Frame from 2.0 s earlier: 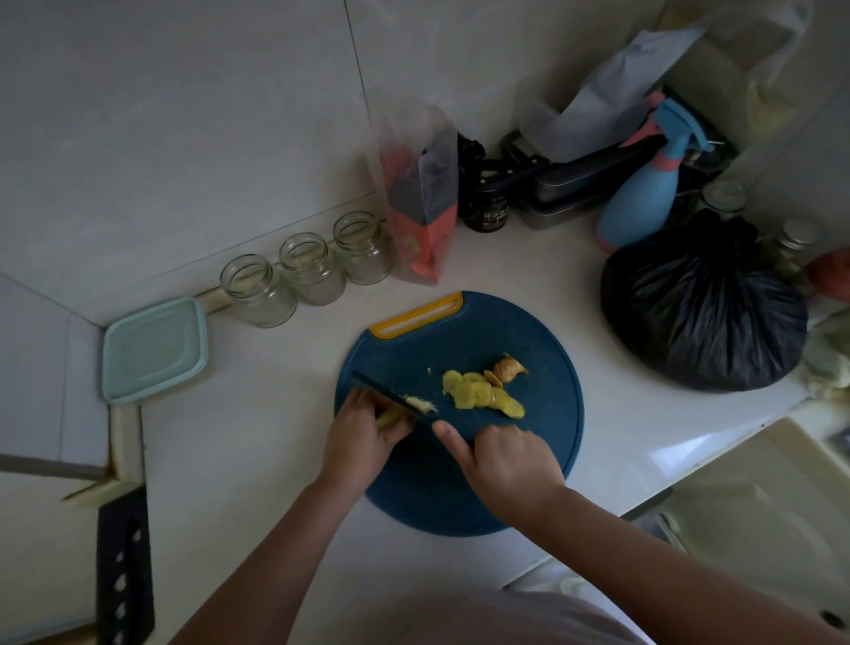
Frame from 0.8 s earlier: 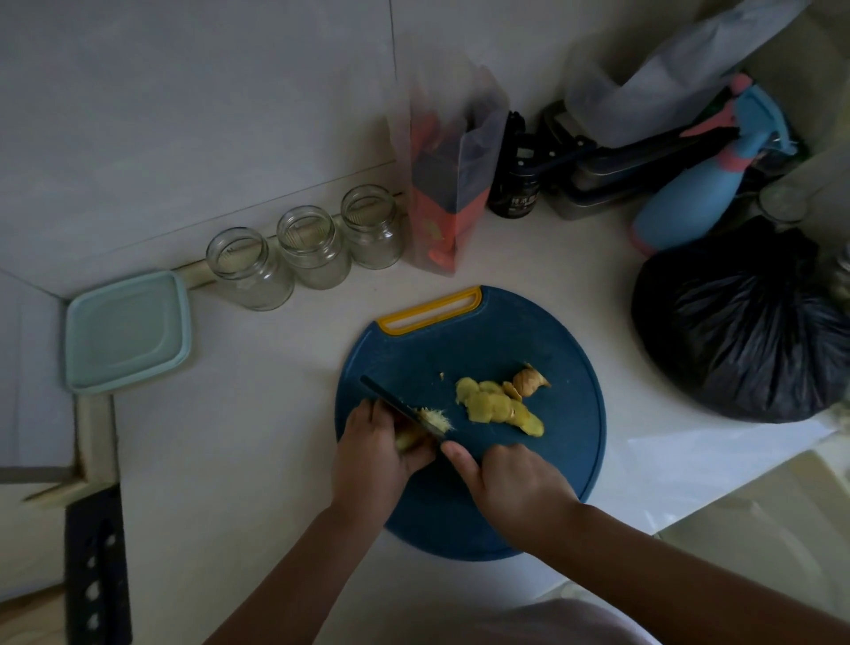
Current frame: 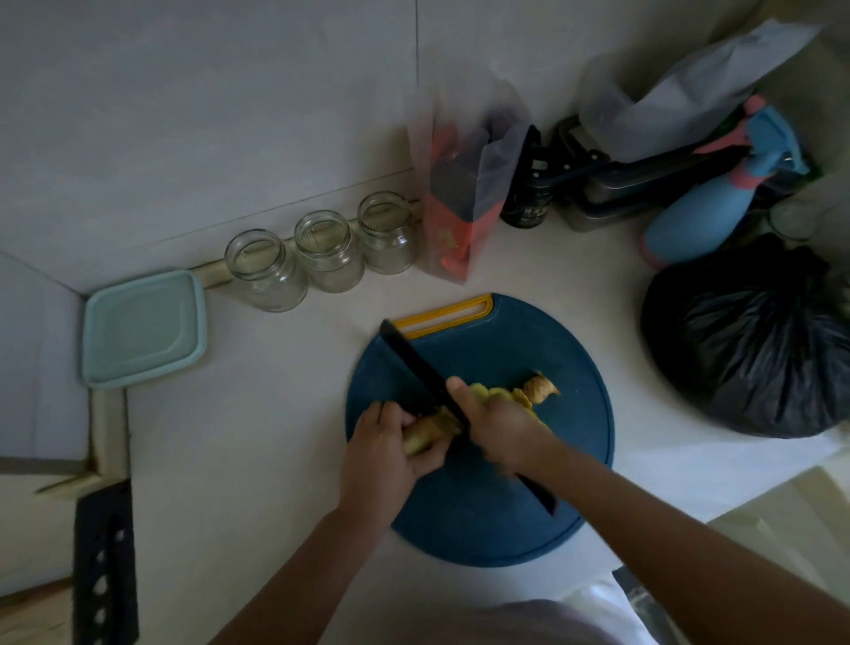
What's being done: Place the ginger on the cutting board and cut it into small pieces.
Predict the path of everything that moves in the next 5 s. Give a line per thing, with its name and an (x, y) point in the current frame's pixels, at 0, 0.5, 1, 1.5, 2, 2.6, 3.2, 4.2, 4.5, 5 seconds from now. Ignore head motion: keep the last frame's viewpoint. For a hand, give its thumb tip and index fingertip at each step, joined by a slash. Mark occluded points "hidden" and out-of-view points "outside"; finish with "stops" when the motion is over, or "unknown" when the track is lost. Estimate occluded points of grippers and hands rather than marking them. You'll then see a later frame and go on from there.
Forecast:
black kitchen knife: (441, 390) (456, 410) (470, 421) (455, 444) (449, 458) (448, 465) (439, 457) (401, 413) (412, 429) (407, 418)
long piece of ginger root: (428, 431) (423, 432) (426, 450) (413, 435) (406, 433) (412, 441) (412, 442) (402, 438) (406, 441) (406, 448)
left hand: (446, 444)/(407, 430) (440, 449)/(409, 428) (443, 468)/(409, 443) (436, 441)/(413, 424) (424, 442)/(404, 413) (439, 450)/(409, 415) (437, 448)/(404, 421) (417, 434)/(400, 431) (424, 444)/(402, 422) (425, 457)/(401, 446)
right hand: (447, 378)/(470, 425) (477, 427)/(511, 474) (489, 434)/(525, 489) (478, 477)/(528, 513) (483, 491)/(516, 518) (477, 492)/(523, 535) (467, 483)/(506, 529) (397, 424)/(437, 466) (421, 449)/(471, 495) (414, 438)/(458, 485)

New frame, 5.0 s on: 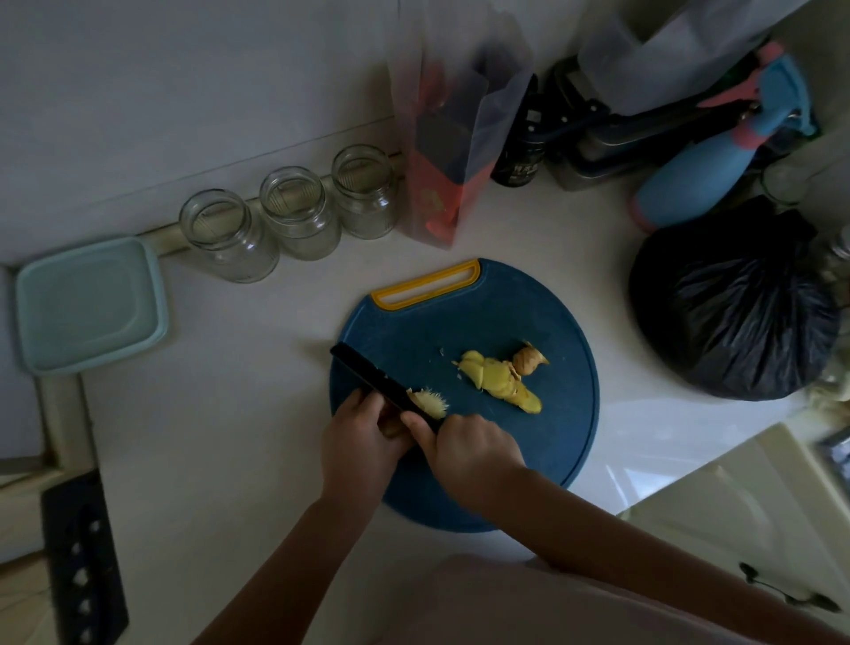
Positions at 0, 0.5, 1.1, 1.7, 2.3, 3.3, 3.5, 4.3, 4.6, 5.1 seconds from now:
black kitchen knife: (394, 395) (398, 398) (438, 425) (438, 442) (430, 438) (396, 392) (410, 414) (399, 396) (391, 385) (417, 408)
long piece of ginger root: (393, 423) (393, 418) (411, 424) (409, 418) (401, 426) stops
left hand: (412, 430)/(389, 421) (420, 422)/(393, 408) (434, 433)/(403, 416) (426, 427)/(410, 413) (429, 430)/(402, 401) (420, 423)/(396, 409) (425, 431)/(398, 414) (420, 424)/(391, 427) (417, 425)/(387, 430) (428, 426)/(393, 424)
right hand: (403, 416)/(448, 460) (412, 419)/(457, 458) (464, 441)/(513, 481) (464, 480)/(506, 500) (448, 464)/(497, 506) (402, 417)/(428, 444) (421, 433)/(466, 478) (410, 416)/(448, 463) (395, 401)/(437, 448) (427, 431)/(474, 480)

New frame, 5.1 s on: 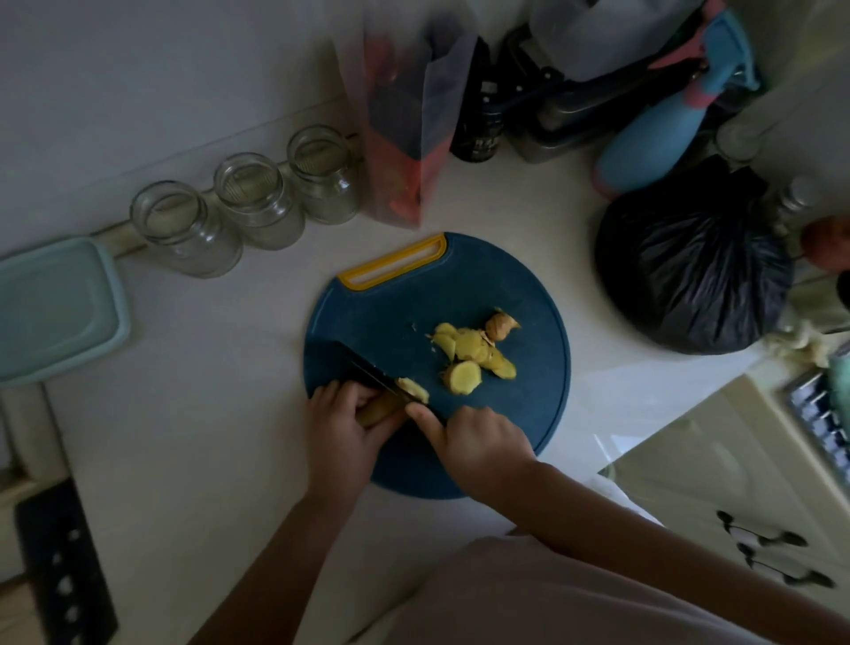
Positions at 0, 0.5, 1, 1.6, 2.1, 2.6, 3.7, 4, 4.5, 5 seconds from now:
black kitchen knife: (394, 388) (388, 388) (370, 356) (463, 367) (445, 422) (433, 427) (416, 417) (411, 411) (383, 403) (419, 414)
long piece of ginger root: (380, 407) (381, 414) (393, 419) (399, 412) (403, 411) (397, 414) (393, 419) (394, 420) (387, 425) (392, 414)
left hand: (408, 406)/(374, 407) (403, 410)/(374, 412) (423, 421)/(390, 416) (420, 420)/(395, 411) (422, 419)/(410, 413) (423, 415)/(405, 406) (418, 416)/(405, 406) (414, 417)/(400, 414) (412, 415)/(390, 407) (413, 414)/(396, 415)
right hand: (406, 410)/(456, 453) (394, 407)/(443, 441) (406, 367)/(413, 362) (455, 342)/(496, 398) (457, 439)/(515, 456) (458, 448)/(512, 468) (454, 449)/(488, 453) (441, 445)/(463, 459) (396, 422)/(446, 443) (453, 439)/(482, 451)

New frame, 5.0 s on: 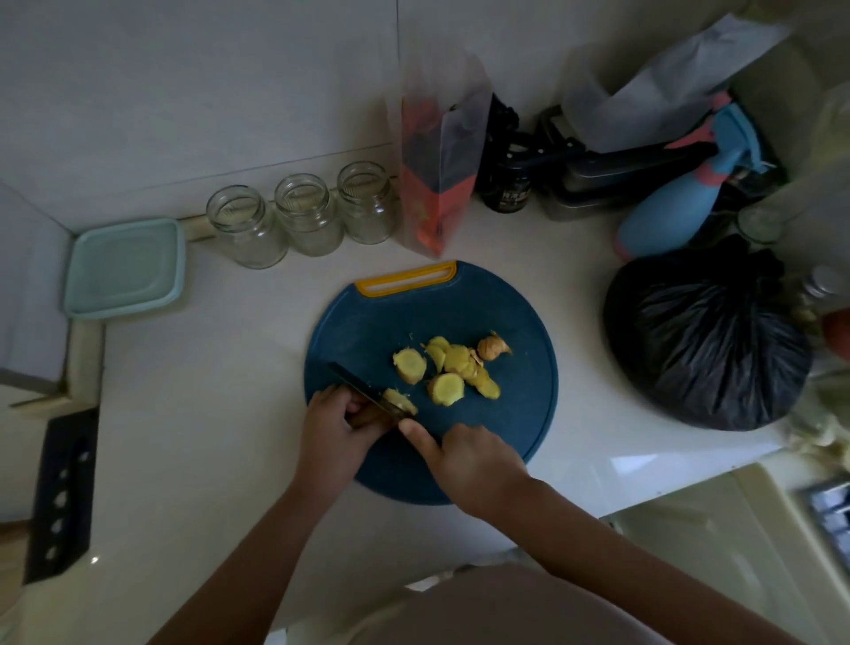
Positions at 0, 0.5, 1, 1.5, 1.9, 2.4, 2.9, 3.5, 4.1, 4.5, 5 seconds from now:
black kitchen knife: (389, 408) (411, 424) (408, 423) (380, 403) (365, 384) (386, 402) (444, 326) (448, 411) (424, 427) (416, 425) (420, 435)
left hand: (392, 418)/(374, 412) (399, 418)/(384, 408) (399, 421)/(382, 411) (391, 423)/(377, 419) (396, 417)/(372, 424) (399, 420)/(379, 416) (402, 418)/(382, 407) (388, 428)/(374, 411) (372, 399)/(369, 417) (396, 419)/(368, 407) (389, 414)/(370, 406)
right hand: (410, 431)/(446, 466) (431, 442)/(467, 483) (475, 450)/(488, 388) (397, 420)/(448, 460) (383, 400)/(424, 434) (403, 420)/(457, 461) (455, 347)/(491, 398) (466, 423)/(506, 484) (442, 437)/(486, 485) (432, 444)/(455, 459) (424, 451)/(451, 456)

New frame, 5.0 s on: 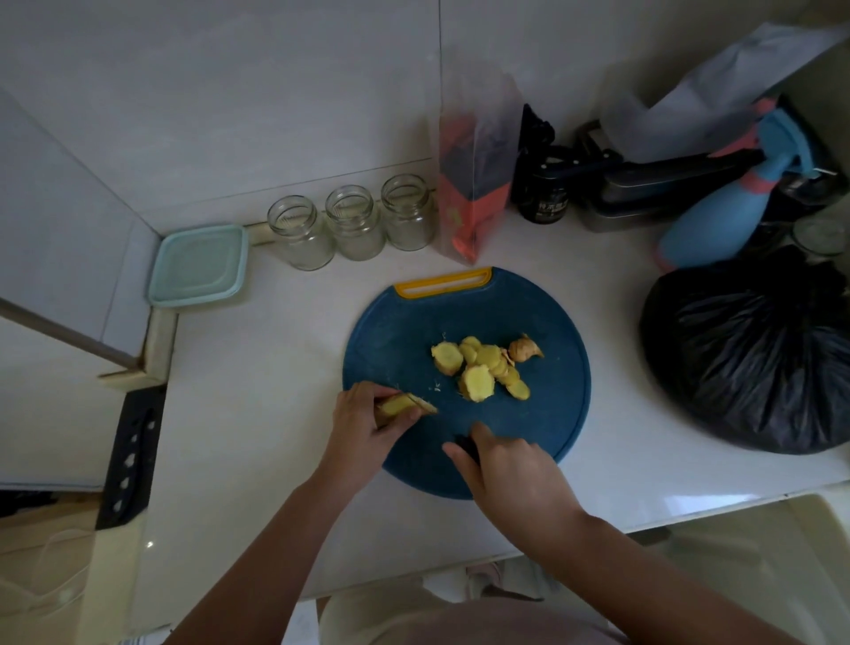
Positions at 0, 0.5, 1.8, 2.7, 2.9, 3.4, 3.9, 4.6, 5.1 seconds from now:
black kitchen knife: (441, 424) (430, 427) (428, 419) (403, 397) (400, 387) (422, 403) (414, 403) (399, 393) (432, 418)
left hand: (415, 406)/(398, 400) (413, 410)/(399, 400) (417, 412)/(393, 397) (411, 413)/(395, 404) (419, 409)/(392, 405) (428, 410)/(395, 405) (422, 426)/(399, 417) (416, 416)/(401, 399) (430, 420)/(405, 402)
right hand: (442, 438)/(471, 449) (452, 454)/(481, 476) (443, 440)/(469, 461) (408, 421)/(446, 448) (406, 398)/(449, 442) (439, 418)/(473, 459) (427, 415)/(465, 460) (405, 405)/(442, 447) (450, 434)/(494, 480)

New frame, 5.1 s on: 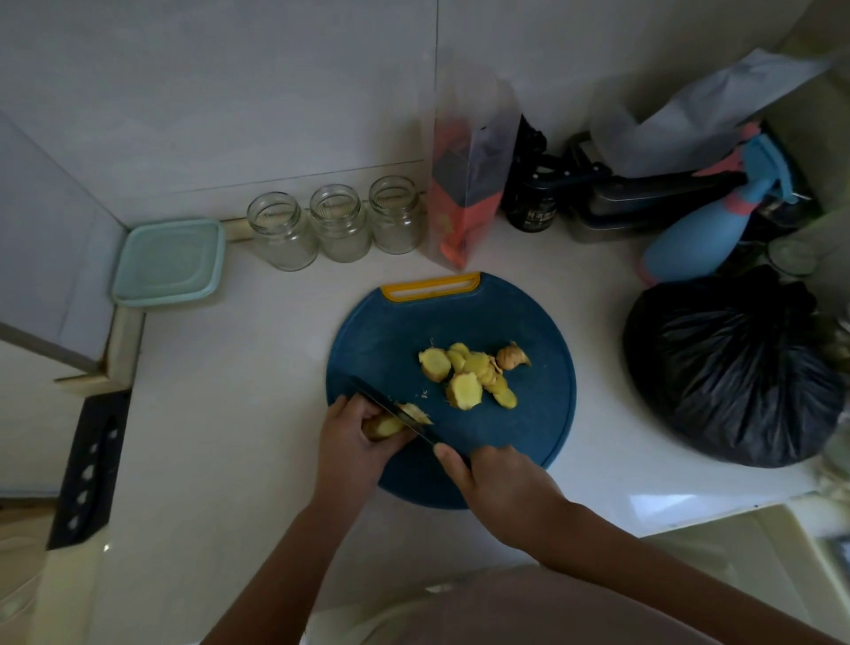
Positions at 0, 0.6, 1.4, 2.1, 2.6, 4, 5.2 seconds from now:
black kitchen knife: (418, 430) (411, 423) (381, 402) (418, 427) (416, 419) (445, 402) (434, 448)
left hand: (415, 430)/(390, 412) (407, 438)/(388, 421) (405, 438)/(385, 436) (409, 439)/(388, 430) (411, 440)/(386, 429) (414, 429)/(400, 404) (401, 422)/(383, 410)
right hand: (437, 446)/(480, 494) (422, 445)/(461, 484) (386, 415)/(429, 449) (428, 444)/(475, 487) (440, 435)/(454, 470) (459, 421)/(513, 472) (467, 476)/(461, 505)

